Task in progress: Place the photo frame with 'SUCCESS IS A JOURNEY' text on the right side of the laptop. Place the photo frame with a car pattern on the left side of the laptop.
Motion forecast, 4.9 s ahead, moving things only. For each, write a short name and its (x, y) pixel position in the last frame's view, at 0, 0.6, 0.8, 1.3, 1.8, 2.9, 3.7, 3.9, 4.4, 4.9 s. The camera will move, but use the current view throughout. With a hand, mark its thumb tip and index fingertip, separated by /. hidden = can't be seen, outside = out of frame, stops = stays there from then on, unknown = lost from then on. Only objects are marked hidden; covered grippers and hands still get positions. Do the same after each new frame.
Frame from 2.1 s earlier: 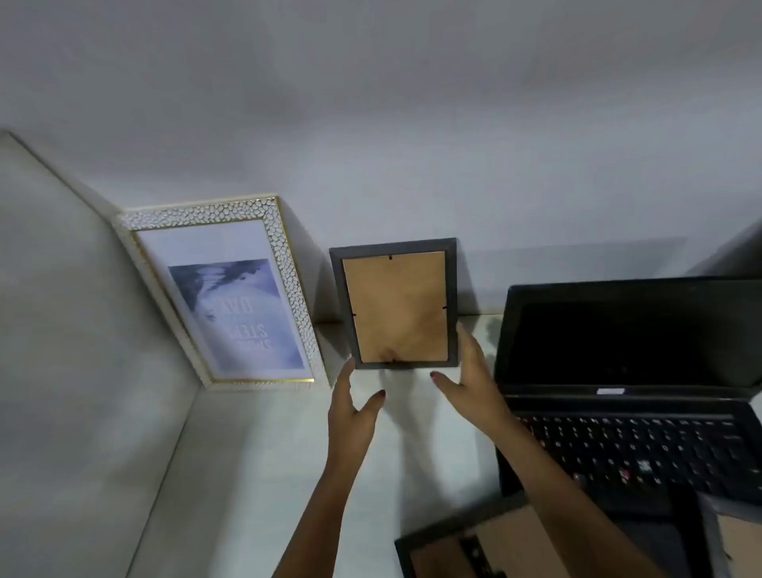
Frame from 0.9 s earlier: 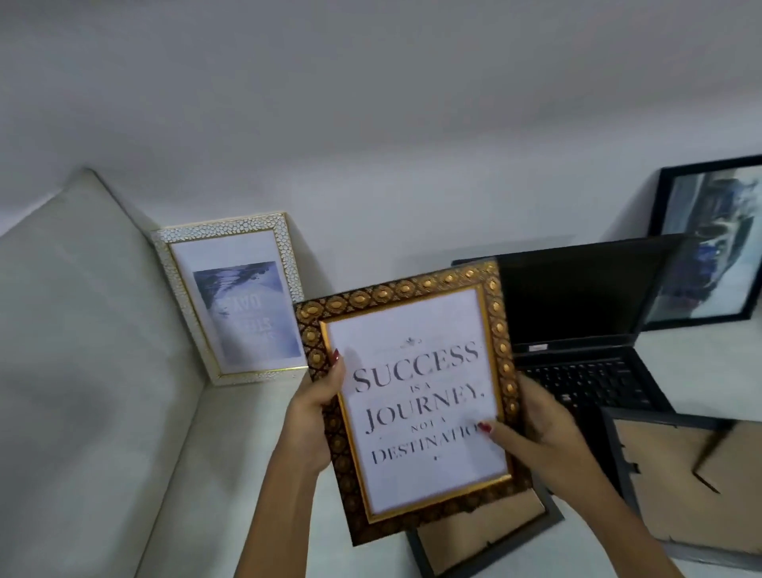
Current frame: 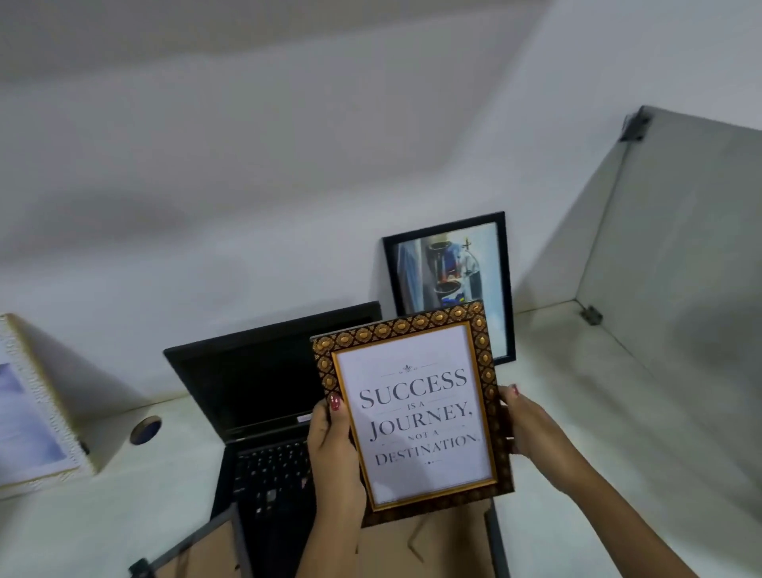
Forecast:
ornate gold 'SUCCESS IS A JOURNEY' photo frame: (417, 416) (464, 357) (484, 360) (437, 319) (426, 320) (423, 306) stops
black photo frame with car picture: (452, 282) (452, 282) (495, 283) (587, 307) (550, 316) (543, 321) (331, 436) (146, 468) (44, 462) (73, 432)
white and gold 'SMALL STEPS EVERY DAY' photo frame: (24, 417) (24, 417) (24, 417) (24, 417) (24, 417) (24, 417) (24, 417) (24, 417) (28, 406) (51, 416)
left hand: (344, 392)/(361, 390) (422, 338)/(417, 339) (434, 347)/(440, 341) (406, 313)/(406, 308) (386, 313)/(389, 309) (455, 339)/(421, 308) (229, 425)/(226, 411) (24, 475)/(66, 436) outside outside
right hand: (503, 380)/(477, 389) (497, 286)/(498, 294) (558, 287)/(555, 288) (654, 302)/(651, 308) (608, 304)/(603, 312) (609, 317)/(610, 325) (350, 411)/(355, 382) (182, 450)/(180, 412) (57, 427)/(65, 408) (78, 387)/(91, 370)

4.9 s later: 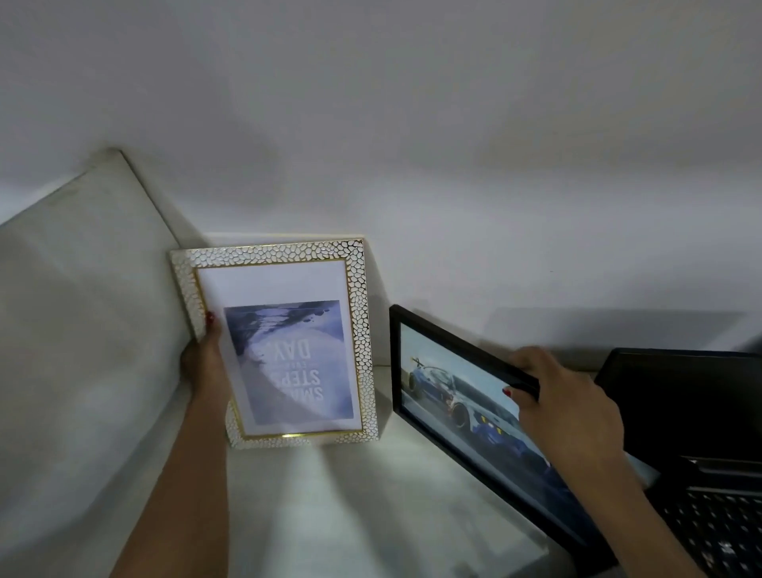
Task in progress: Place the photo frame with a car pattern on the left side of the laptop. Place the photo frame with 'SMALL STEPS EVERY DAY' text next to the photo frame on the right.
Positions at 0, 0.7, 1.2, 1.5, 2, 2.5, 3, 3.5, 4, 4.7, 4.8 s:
black photo frame with car picture: (494, 435) (373, 339) (370, 337) (371, 341) (389, 334) stops
white and gold 'SMALL STEPS EVERY DAY' photo frame: (283, 346) (313, 416) (312, 417) (312, 420) (318, 435) (485, 484) outside outside outside outside outside
left hand: (213, 307)/(221, 330) (220, 425)/(226, 405) (219, 436)/(224, 405) (219, 438)/(231, 402) (222, 456)/(237, 438) (385, 561)/(422, 541) outside outside outside outside outside
right hand: (506, 377)/(512, 354) (381, 307)/(378, 290) (382, 298)/(380, 294) (382, 299)/(375, 286) (475, 476)/(483, 440) outside/(678, 544) unknown

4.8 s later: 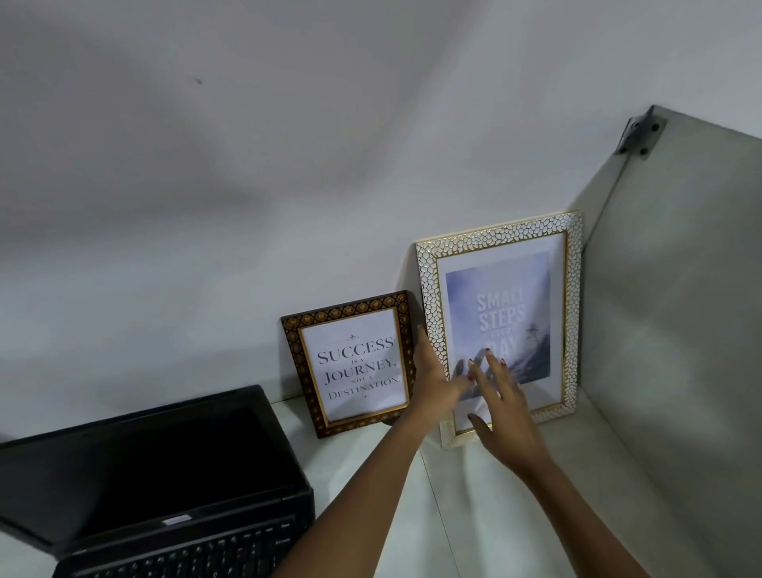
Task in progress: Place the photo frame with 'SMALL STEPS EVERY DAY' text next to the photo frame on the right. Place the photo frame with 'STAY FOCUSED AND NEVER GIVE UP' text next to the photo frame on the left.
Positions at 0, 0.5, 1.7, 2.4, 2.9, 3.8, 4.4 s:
left hand: (482, 369)/(426, 324) outside/(306, 571) outside outside outside outside outside
right hand: (467, 418)/(469, 363) outside outside outside outside outside outside

